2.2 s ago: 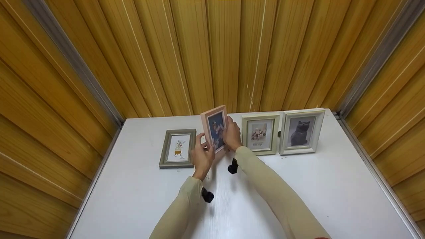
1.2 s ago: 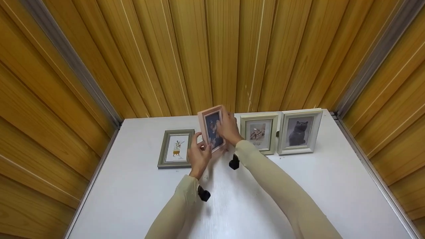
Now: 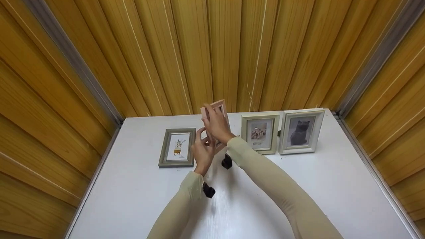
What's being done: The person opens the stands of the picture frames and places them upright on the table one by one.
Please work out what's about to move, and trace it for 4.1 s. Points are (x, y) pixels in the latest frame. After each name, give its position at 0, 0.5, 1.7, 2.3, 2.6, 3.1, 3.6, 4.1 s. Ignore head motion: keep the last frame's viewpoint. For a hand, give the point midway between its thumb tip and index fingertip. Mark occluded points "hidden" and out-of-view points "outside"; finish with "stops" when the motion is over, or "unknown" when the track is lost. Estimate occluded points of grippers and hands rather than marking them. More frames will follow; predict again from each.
left hand: (214, 135) (214, 135) (222, 141) (223, 143) (224, 144) (222, 147) (221, 147) (216, 147)
right hand: (206, 113) (207, 113) (212, 115) (214, 116) stops

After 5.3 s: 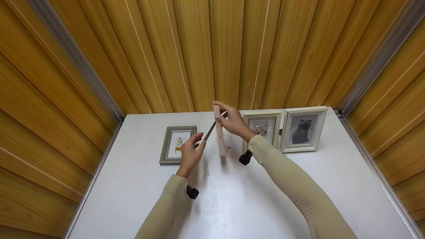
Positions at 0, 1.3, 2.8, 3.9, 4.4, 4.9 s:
pink picture frame: (220, 129) (216, 126) (212, 126) stops
left hand: (208, 140) (222, 140) (219, 141) (205, 142) (204, 141) (203, 135)
right hand: (218, 112) (214, 113) (213, 113) (228, 119) (227, 120) (232, 122)

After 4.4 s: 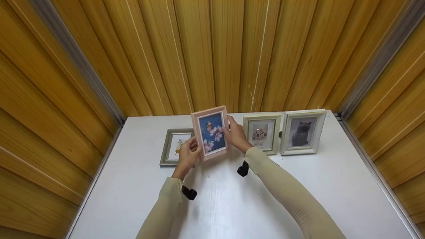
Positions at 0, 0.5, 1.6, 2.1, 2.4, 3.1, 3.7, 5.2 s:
pink picture frame: (212, 133) (213, 131) (219, 135) stops
left hand: (204, 143) (204, 138) (207, 134) (208, 135) (209, 135) (209, 136) (210, 136) (185, 140)
right hand: (227, 123) (232, 124) (235, 131) (236, 132) (235, 132) (236, 132) (236, 133) (215, 141)

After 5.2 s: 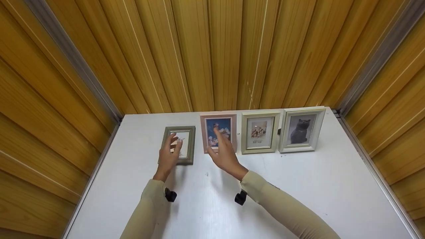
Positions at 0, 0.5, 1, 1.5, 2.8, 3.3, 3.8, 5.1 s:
left hand: (183, 138) (173, 141) (166, 141) (164, 143) (169, 153) (167, 159) (167, 159) (164, 152)
right hand: (214, 139) (199, 143) (191, 142) (188, 143) (190, 146) (192, 152) (192, 153) (193, 144)

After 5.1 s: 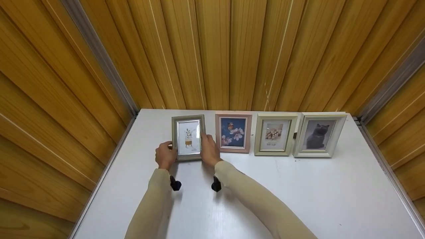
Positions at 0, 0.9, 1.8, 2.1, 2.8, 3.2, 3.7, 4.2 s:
gray-green picture frame with plant print: (189, 137) (185, 134) (184, 134) (182, 133) (183, 134) (185, 135) (185, 132) (189, 125)
left hand: (177, 147) (176, 145) (175, 146) (173, 146) (177, 148) (179, 148) (180, 145) (184, 138)
right hand: (206, 141) (206, 135) (205, 135) (203, 134) (203, 133) (203, 133) (203, 129) (200, 116)

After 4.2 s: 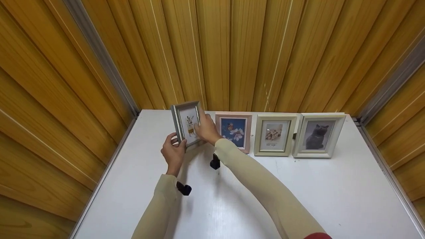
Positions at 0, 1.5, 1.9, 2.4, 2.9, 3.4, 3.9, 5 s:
left hand: (185, 138) (194, 136) (195, 136) (196, 136) (198, 136) (200, 138) (201, 140) (199, 142)
right hand: (201, 117) (188, 111) (187, 110) (188, 110) (190, 109) (193, 109) stops

